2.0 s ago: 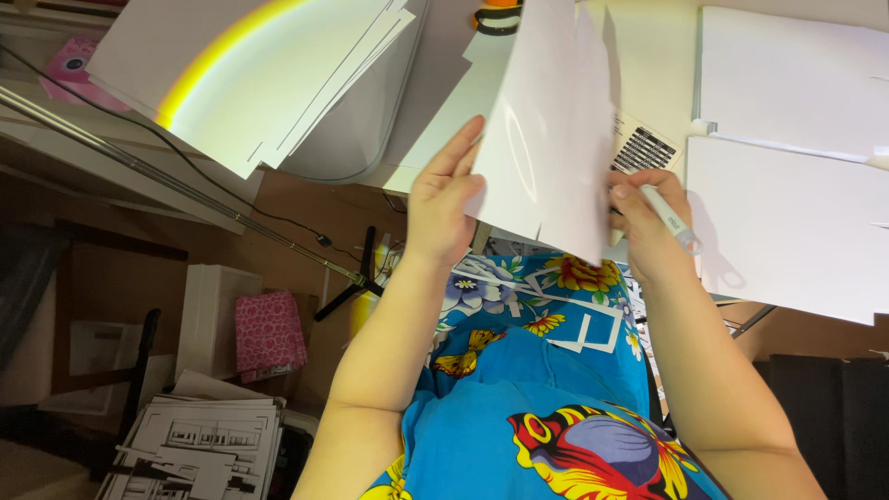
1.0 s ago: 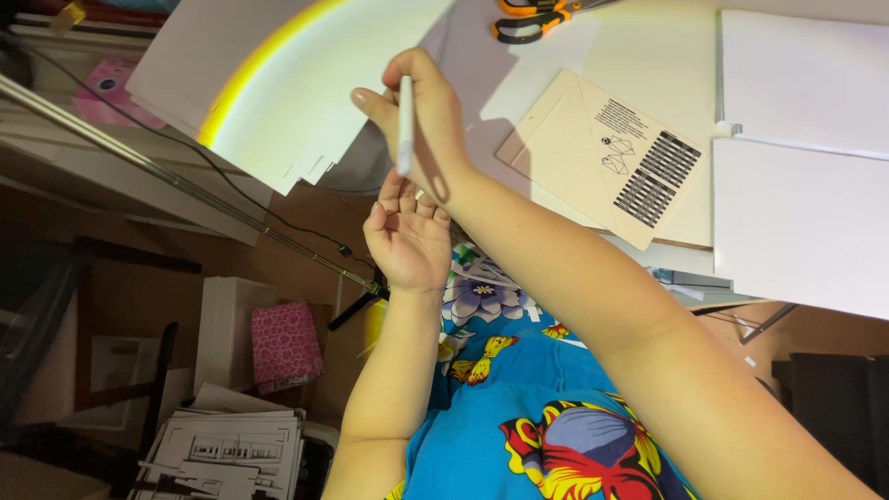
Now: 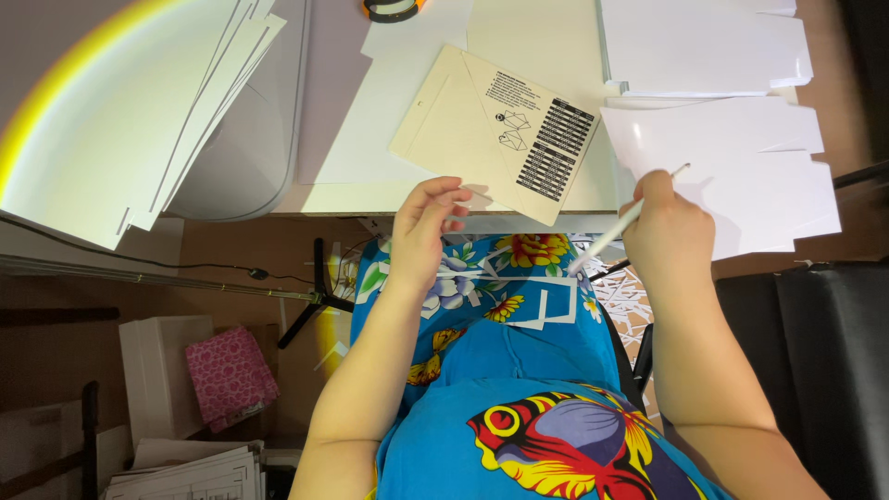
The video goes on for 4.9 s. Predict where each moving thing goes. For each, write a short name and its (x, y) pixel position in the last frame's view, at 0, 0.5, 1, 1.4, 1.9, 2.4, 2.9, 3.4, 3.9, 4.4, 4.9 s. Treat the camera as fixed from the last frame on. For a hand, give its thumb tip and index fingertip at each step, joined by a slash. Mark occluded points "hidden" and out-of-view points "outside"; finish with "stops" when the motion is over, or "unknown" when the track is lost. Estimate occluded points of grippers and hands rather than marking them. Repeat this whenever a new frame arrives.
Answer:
white scoring stylus: (622, 222) (531, 367) (511, 120) (506, 123) (503, 120) (499, 123) (498, 124) (499, 123) (543, 172) (547, 207) (546, 209)
white die-cut card sheet: (722, 174) (506, 181) (434, 135) (437, 124) (437, 130) (440, 127) (438, 125) (437, 123) (434, 130) stops
left hand: (446, 197)/(459, 183) (432, 189)/(425, 131) (364, 168)/(360, 139) (358, 167)/(360, 137) (467, 96)/(459, 58) stops
right hand: (635, 209)/(642, 207) (513, 338)/(508, 322) (499, 109)/(509, 100) (491, 117)/(506, 107) (488, 120)/(499, 101) (484, 122)/(485, 88) (485, 122)/(485, 83) (485, 124)/(487, 81) (527, 192)/(534, 135) (518, 220)/(538, 152) (513, 221)/(540, 151)

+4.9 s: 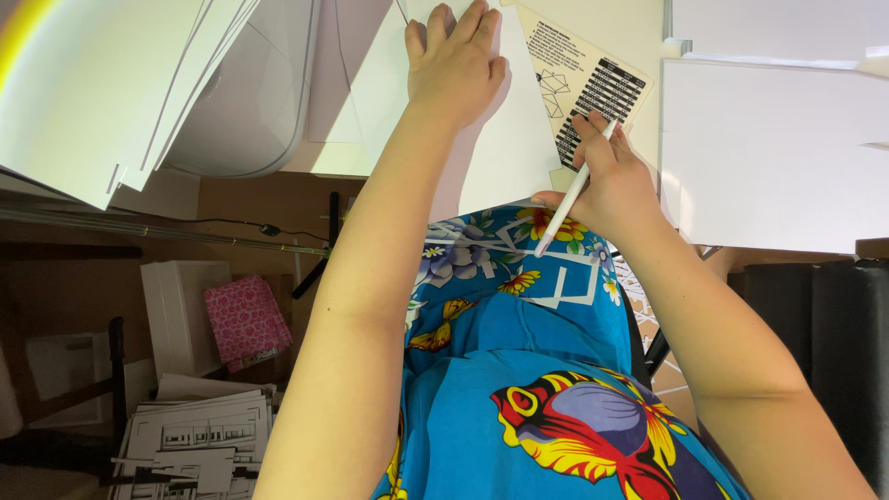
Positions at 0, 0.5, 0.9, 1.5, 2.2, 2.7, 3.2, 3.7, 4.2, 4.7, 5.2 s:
white scoring stylus: (575, 189) (572, 188) (574, 189) (575, 191) (575, 192) (659, 57) outside (570, 27) (610, 174) (675, 184) (676, 165)
left hand: (498, 56)/(491, 12) (502, 61)/(490, 14) (502, 61)/(491, 14) (503, 61)/(491, 14) (513, 66)/(492, 12) (510, 67)/(490, 13) (505, 63)/(489, 13) (505, 62)/(490, 13) (505, 59)/(488, 8) (520, 68)/(508, 15) (509, 218)/(511, 149)
right hand: (538, 200)/(576, 122) (532, 209)/(575, 126) (533, 202)/(572, 124) (538, 201)/(573, 126) (540, 202)/(574, 153) (619, 31)/(584, 14) outside (535, 30)/(527, 43) (568, 152)/(557, 157) (634, 144)/(620, 132) (619, 139)/(620, 129)

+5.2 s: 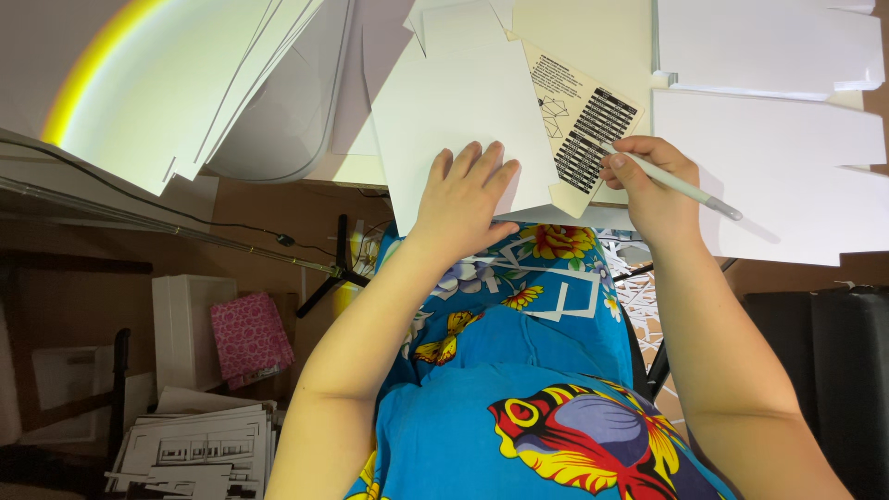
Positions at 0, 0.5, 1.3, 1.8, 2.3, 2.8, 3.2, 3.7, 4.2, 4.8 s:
white scoring stylus: (667, 179) (676, 105) (638, 67) (636, 66) (635, 65) (650, 140) (649, 188) (638, 192) (638, 190) (604, 55)
white die-cut card sheet: (461, 114) (523, 115) (543, 102) (545, 102) (546, 104) (543, 111) (547, 113) (545, 109) (545, 109) (540, 98)
left hand: (514, 226)/(516, 164) (570, 200)/(585, 167) (520, 107)/(508, 73) (524, 109)/(508, 73) (522, 109)/(509, 74) (515, 109)/(508, 73) (513, 111)/(507, 72) stops
right hand: (614, 156)/(615, 147) (627, 92)/(628, 98) (613, 69)/(627, 54) (615, 70)/(624, 54) (615, 71)/(622, 55) (611, 128)/(631, 101) (624, 199)/(628, 173) (610, 193)/(613, 180) (610, 190)/(613, 178) (590, 44)/(605, 48)

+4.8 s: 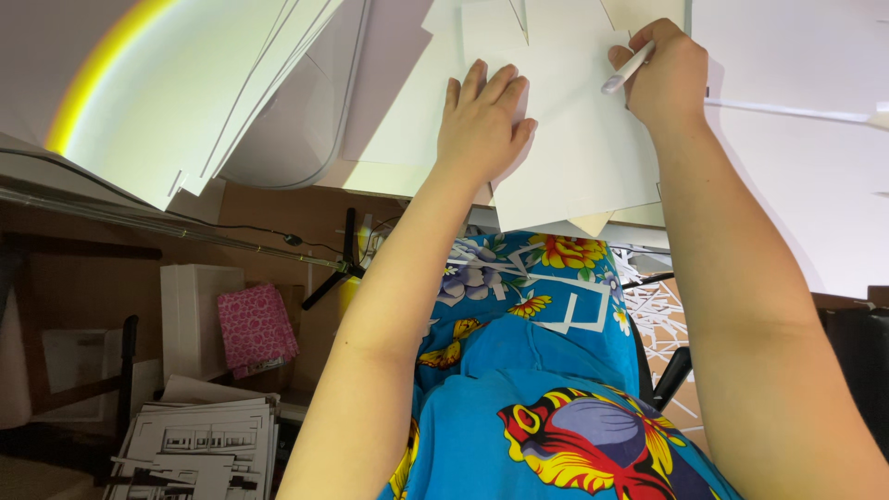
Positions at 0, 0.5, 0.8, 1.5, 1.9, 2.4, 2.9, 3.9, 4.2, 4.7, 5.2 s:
white scoring stylus: (631, 65) (640, 65) (637, 67) (568, 95) (572, 106) (677, 198) (677, 205) (675, 205) (673, 202) (598, 48) (578, 40)
right hand: (617, 53)/(633, 58) (655, 64)/(639, 48) (654, 66)/(637, 49) (571, 93)/(556, 75) (574, 103)/(554, 83) (646, 215)/(652, 182) (654, 211)/(657, 188) (655, 211)/(659, 190) (654, 213)/(656, 189) (560, 50)/(556, 41) (551, 51)/(540, 50)

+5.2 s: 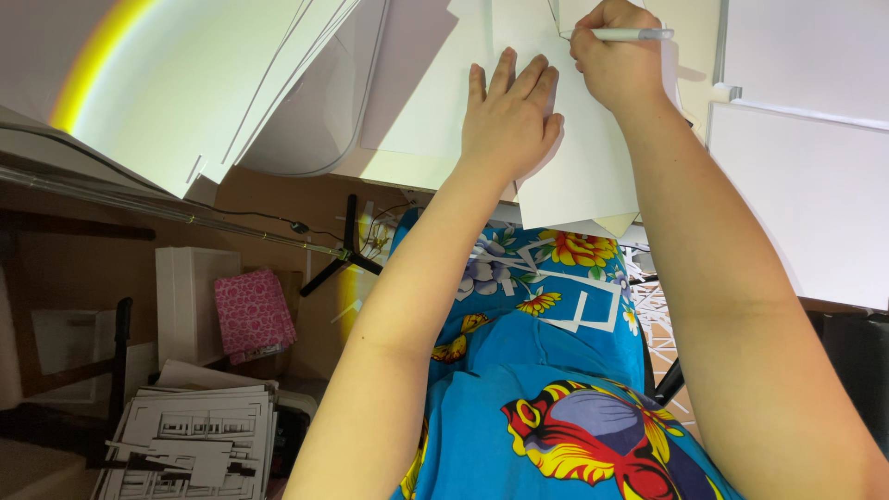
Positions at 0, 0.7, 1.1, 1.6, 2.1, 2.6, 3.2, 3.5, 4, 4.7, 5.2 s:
white scoring stylus: (618, 33) (641, 125) (689, 35) (682, 42) (663, 42) (642, 30) (622, 35) (631, 61) (648, 152) (703, 226) (621, 50)
right hand: (588, 43)/(576, 42) (608, 114)/(600, 115) (665, 19)/(682, 25) (665, 38)/(675, 31) (659, 2)/(663, 1) (595, 31)/(586, 28) (588, 32)/(574, 50) (595, 60)/(582, 65) (605, 137)/(597, 143) (640, 204)/(629, 204) (581, 43)/(583, 43)

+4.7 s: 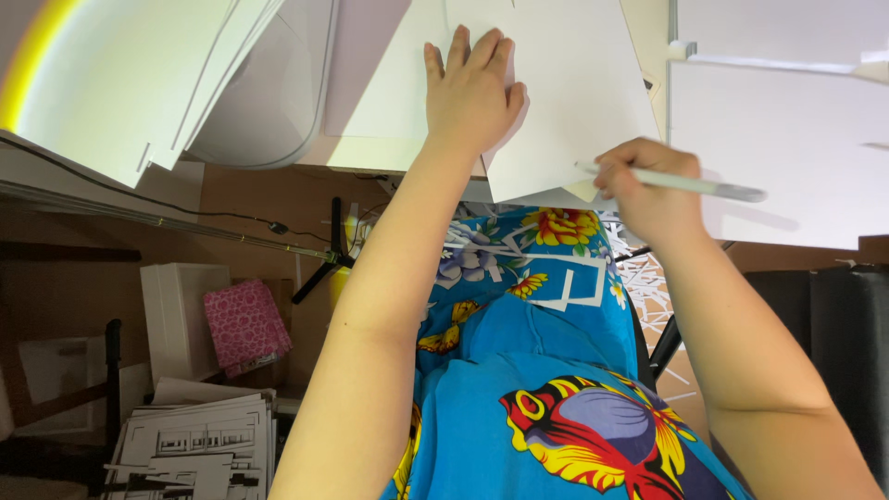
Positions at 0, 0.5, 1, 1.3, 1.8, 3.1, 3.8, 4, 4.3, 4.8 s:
white scoring stylus: (670, 181) (573, 10) (575, 16) (610, 123) (735, 222) (473, 39) (553, 197) (679, 205) (686, 221) (711, 354)
white die-cut card sheet: (551, 75) (550, 70) (550, 72) (554, 72) (548, 81) outside (117, 21) stops
white die-cut card sheet: (785, 153) (785, 153) (785, 153) (785, 153) (785, 153) (785, 153) (785, 153) (785, 153) (795, 160) (719, 213)
left hand: (518, 80)/(507, 34) (519, 79)/(505, 34) (520, 79)/(508, 33) (522, 78)/(510, 33) (566, 195)/(581, 111) (280, 230)/(327, 192) (391, 186)/(401, 156) (441, 170)/(454, 140) (516, 185)/(534, 162) (561, 133)/(583, 147)
right hand: (606, 165)/(596, 166) (533, 7)/(535, 7) (538, 19)/(535, 21) (568, 114)/(566, 118) (684, 184)/(675, 174) (358, 8)/outside (519, 131)/(529, 121) (654, 196)/(685, 187) (665, 212)/(696, 208) (693, 308)/(696, 311)

